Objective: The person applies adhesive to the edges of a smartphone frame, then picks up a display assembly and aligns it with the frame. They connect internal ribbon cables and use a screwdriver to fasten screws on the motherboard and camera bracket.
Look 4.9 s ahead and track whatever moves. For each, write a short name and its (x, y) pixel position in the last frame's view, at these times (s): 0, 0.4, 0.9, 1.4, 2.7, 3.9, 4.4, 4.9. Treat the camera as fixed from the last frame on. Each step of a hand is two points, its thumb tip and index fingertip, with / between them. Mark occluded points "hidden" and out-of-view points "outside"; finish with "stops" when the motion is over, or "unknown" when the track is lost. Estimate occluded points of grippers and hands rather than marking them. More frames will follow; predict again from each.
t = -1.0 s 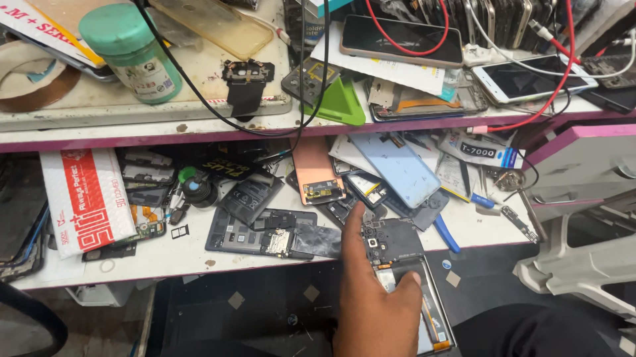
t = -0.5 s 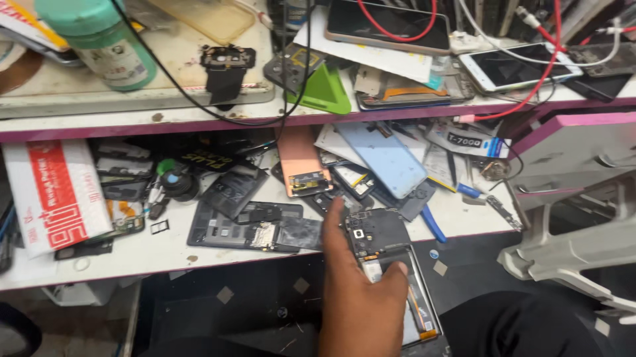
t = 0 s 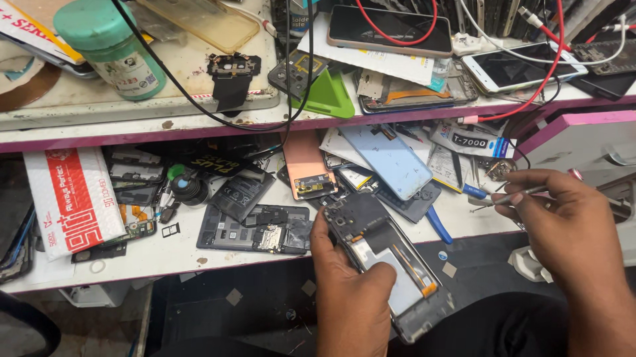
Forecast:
opened black smartphone frame: (385, 263) (380, 252) (378, 247) (383, 248) (401, 254) (400, 256) (385, 249) (353, 229)
silver precision screwdriver with red cap: (527, 192) (521, 193) (523, 191) (532, 186) (494, 211) (493, 213) (515, 221) (453, 251)
left hand: (389, 269)/(331, 204) (379, 255)/(340, 215) (373, 247)/(342, 207) (381, 252)/(340, 201) (420, 253)/(419, 238) (421, 253)/(422, 244) (399, 237)/(404, 233) (363, 227)/(371, 222)
right hand: (518, 199)/(508, 183) (509, 197)/(504, 183) (511, 195)/(506, 181) (518, 188)/(514, 170) (477, 220)/(541, 142) (479, 221)/(533, 152) (490, 228)/(559, 159) (438, 266)/(478, 197)

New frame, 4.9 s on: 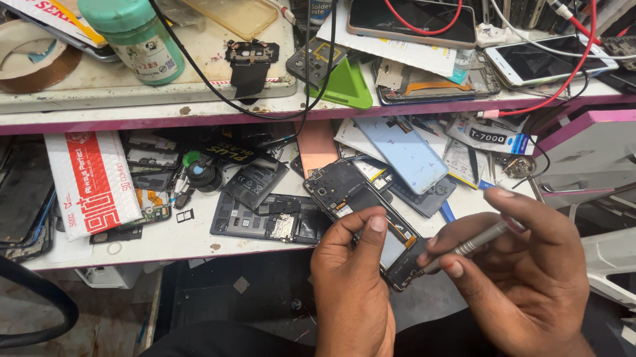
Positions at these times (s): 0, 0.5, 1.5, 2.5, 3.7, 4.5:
opened black smartphone frame: (366, 221) (362, 221) (338, 222) (345, 226) (398, 228) (401, 229)
silver precision screwdriver with red cap: (469, 246) (450, 252) (417, 266) (412, 261) (516, 216) (511, 217)
left hand: (376, 220)/(384, 215) (375, 218)/(381, 213) (348, 218)/(354, 211) (349, 220)/(358, 214) (425, 239)/(422, 233) (432, 246)/(425, 235)
right hand: (453, 261)/(498, 192) (440, 277)/(463, 210) (396, 286)/(411, 246) (391, 279)/(411, 217) (488, 217)/(566, 162) (493, 224)/(558, 168)

